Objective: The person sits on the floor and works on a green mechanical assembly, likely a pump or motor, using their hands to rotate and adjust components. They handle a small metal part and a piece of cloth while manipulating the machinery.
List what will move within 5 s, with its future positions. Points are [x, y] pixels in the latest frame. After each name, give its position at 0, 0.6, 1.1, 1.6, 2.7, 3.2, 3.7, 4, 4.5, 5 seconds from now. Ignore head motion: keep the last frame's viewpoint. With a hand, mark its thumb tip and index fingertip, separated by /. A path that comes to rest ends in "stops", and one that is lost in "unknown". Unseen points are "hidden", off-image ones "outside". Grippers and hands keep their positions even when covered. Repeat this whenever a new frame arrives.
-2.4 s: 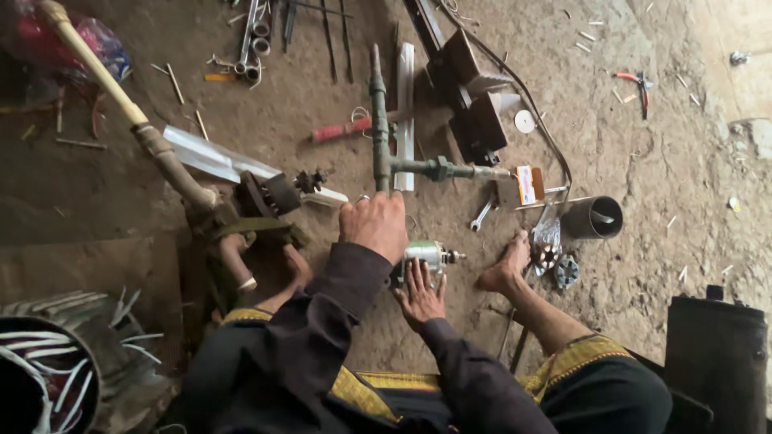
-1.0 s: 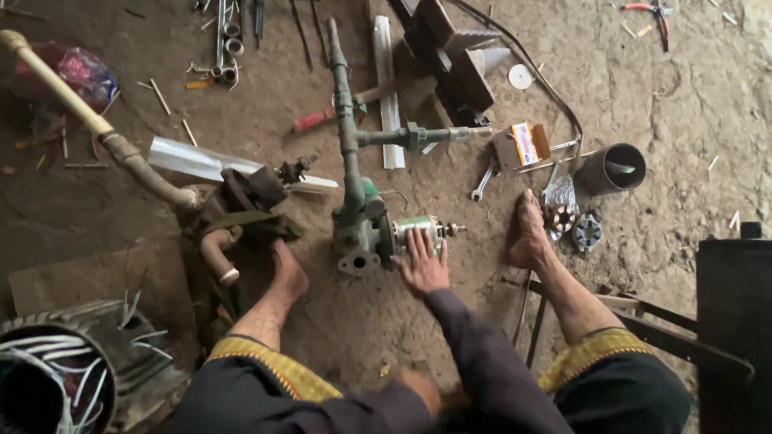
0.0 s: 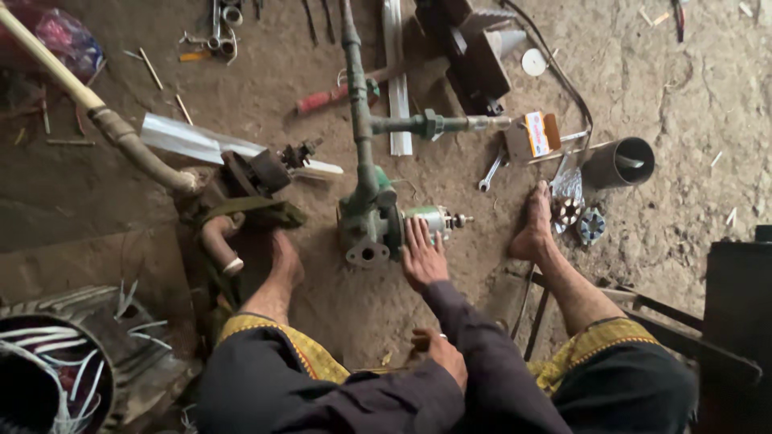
green and silver motor rotor: [423, 223] [422, 225] [418, 233] [425, 219] [423, 239] [409, 233] [410, 232] [420, 222] [423, 220] [431, 235]
left hand: [451, 368]/[437, 358] [453, 369]/[438, 360] [459, 366]/[446, 357] [453, 379]/[439, 369] [413, 297]/[401, 292] [301, 233]/[303, 239] [287, 239]/[295, 244] [308, 218]/[321, 219] [372, 159]/[388, 153] [343, 165]/[360, 162]
right hand: [408, 253]/[415, 225] [405, 251]/[407, 224] [402, 252]/[404, 224] [408, 247]/[412, 220] [409, 267]/[417, 236] [390, 260]/[401, 228] [406, 250]/[410, 221] [412, 250]/[414, 221] [422, 242]/[428, 214] [413, 248]/[416, 218]

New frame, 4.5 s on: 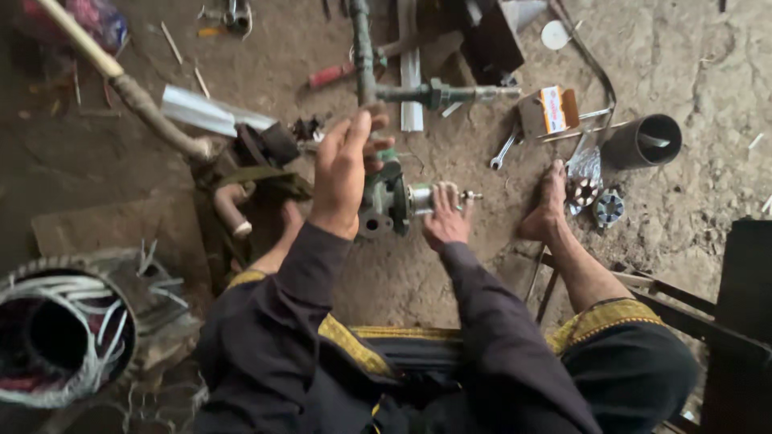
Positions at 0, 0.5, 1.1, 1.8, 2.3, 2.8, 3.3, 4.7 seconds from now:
green and silver motor rotor: [432, 198] [439, 212] [435, 201] [431, 195] stops
small olive-green piece of emery cloth: hidden hidden [348, 105] [332, 97] [328, 91] [348, 94] stops
left hand: [360, 124]/[378, 120] [332, 130]/[351, 128] [332, 105]/[351, 97] [324, 97]/[345, 92] [328, 99]/[350, 93] [347, 99]/[367, 91] [352, 98]/[373, 94] [346, 100]/[365, 92]
right hand: [430, 220]/[437, 192] [421, 226]/[424, 196] [425, 228]/[429, 198] [425, 216]/[427, 187] [427, 224]/[432, 194] [409, 227]/[418, 198] [412, 238]/[413, 210] [424, 223]/[414, 188]

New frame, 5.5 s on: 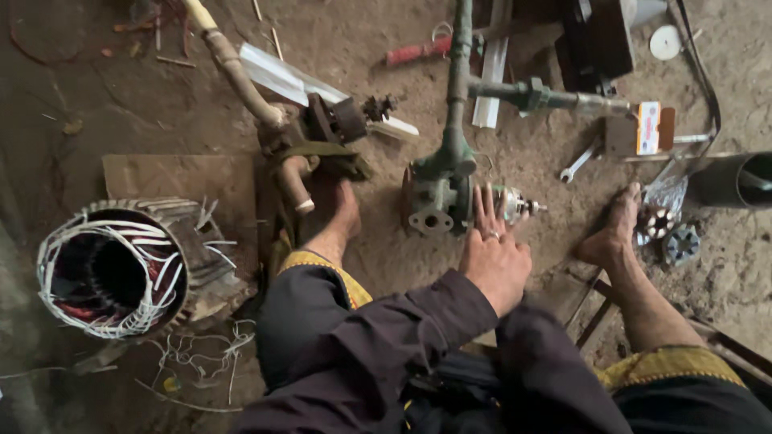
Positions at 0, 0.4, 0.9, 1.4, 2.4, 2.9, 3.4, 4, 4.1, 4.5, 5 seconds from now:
left hand: [512, 254]/[520, 218] [501, 253]/[517, 220] [482, 304]/[476, 303] [481, 309]/[476, 304] [479, 296]/[474, 297] [476, 294]/[470, 296] [478, 298]/[472, 298] [476, 296]/[472, 295] stops
right hand: [621, 185]/[601, 180] [637, 177]/[592, 175] [643, 175]/[604, 173] [648, 171]/[607, 169] [501, 233]/[512, 189] [500, 237]/[512, 192] [498, 238]/[512, 192] [496, 225]/[502, 183] [494, 241]/[502, 198] [491, 221]/[508, 187] [486, 220]/[503, 191]

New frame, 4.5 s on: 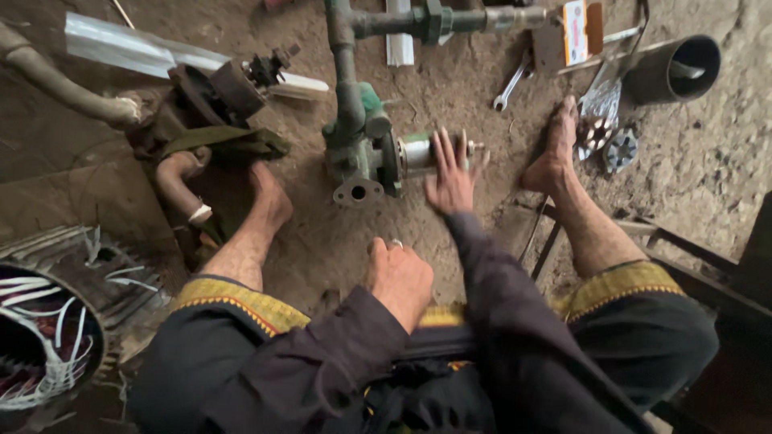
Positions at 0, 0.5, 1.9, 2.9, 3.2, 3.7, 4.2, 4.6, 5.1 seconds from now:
left hand: [415, 274]/[410, 272] [414, 273]/[410, 272] [416, 273]/[410, 273] [413, 274]/[408, 272] [413, 271]/[408, 270] [409, 260]/[405, 260] [423, 250]/[407, 237] [389, 244]/[388, 245] [386, 247]/[385, 245]
right hand: [427, 181]/[437, 141] [421, 182]/[432, 147] [407, 175]/[404, 147] [417, 179]/[414, 146] [422, 178]/[419, 144] [463, 166]/[456, 143] [448, 259]/[439, 227] [425, 214]/[441, 163] [442, 187]/[427, 143]

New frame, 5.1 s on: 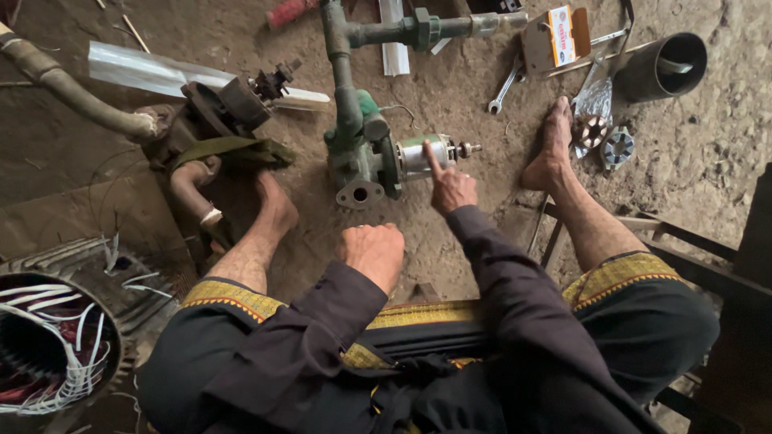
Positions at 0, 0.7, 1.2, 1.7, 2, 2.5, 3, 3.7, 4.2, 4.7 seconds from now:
left hand: [387, 243]/[387, 242] [385, 245]/[383, 245] [382, 251]/[381, 246] [384, 243]/[382, 244] [390, 249]/[388, 249] [385, 254]/[385, 257] [384, 249]/[381, 250] [383, 247]/[380, 248] [378, 253]/[379, 232] [377, 258]/[373, 229]
right hand: [443, 185]/[426, 141] [485, 220]/[475, 184] [592, 130]/[575, 113] [570, 99]/[548, 101] [569, 89]/[528, 99] [431, 176]/[433, 121] [435, 178]/[424, 133] [426, 175]/[428, 131] [435, 170]/[428, 126] [428, 161]/[429, 128]

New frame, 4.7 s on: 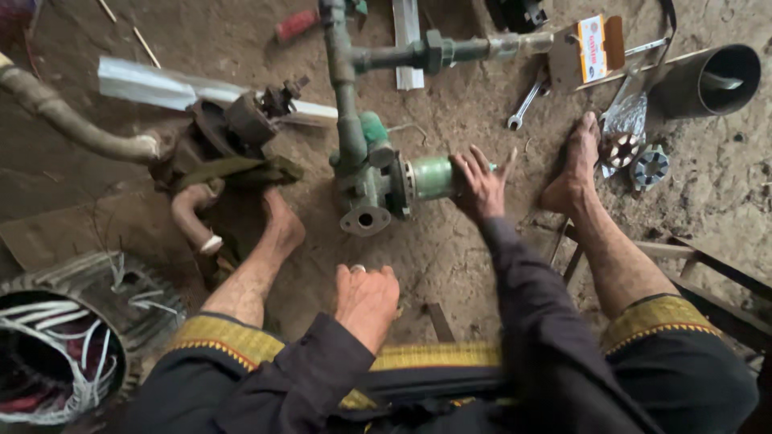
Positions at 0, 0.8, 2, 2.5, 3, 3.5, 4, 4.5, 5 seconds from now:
green and silver motor rotor: [433, 178] [439, 181] [438, 199] [432, 176] [443, 187] [448, 242] stops
small olive-green piece of emery cloth: hidden hidden [377, 241] [370, 230] [363, 219] [383, 244] [404, 333] [484, 313] [563, 290]
left hand: [389, 302]/[386, 270] [375, 302]/[379, 274] [366, 237]/[349, 233] [361, 228]/[347, 224] [354, 217]/[335, 210] [374, 243]/[356, 233] [422, 241]/[426, 221] [414, 298]/[424, 219] [493, 396]/[522, 340]
right hand: [451, 187]/[452, 154] [470, 192]/[454, 167] [461, 217]/[472, 161] [449, 193]/[446, 153] [436, 195]/[458, 174] [436, 285]/[426, 251] [408, 358]/[407, 337] [502, 323]/[488, 277] [579, 297]/[545, 267]

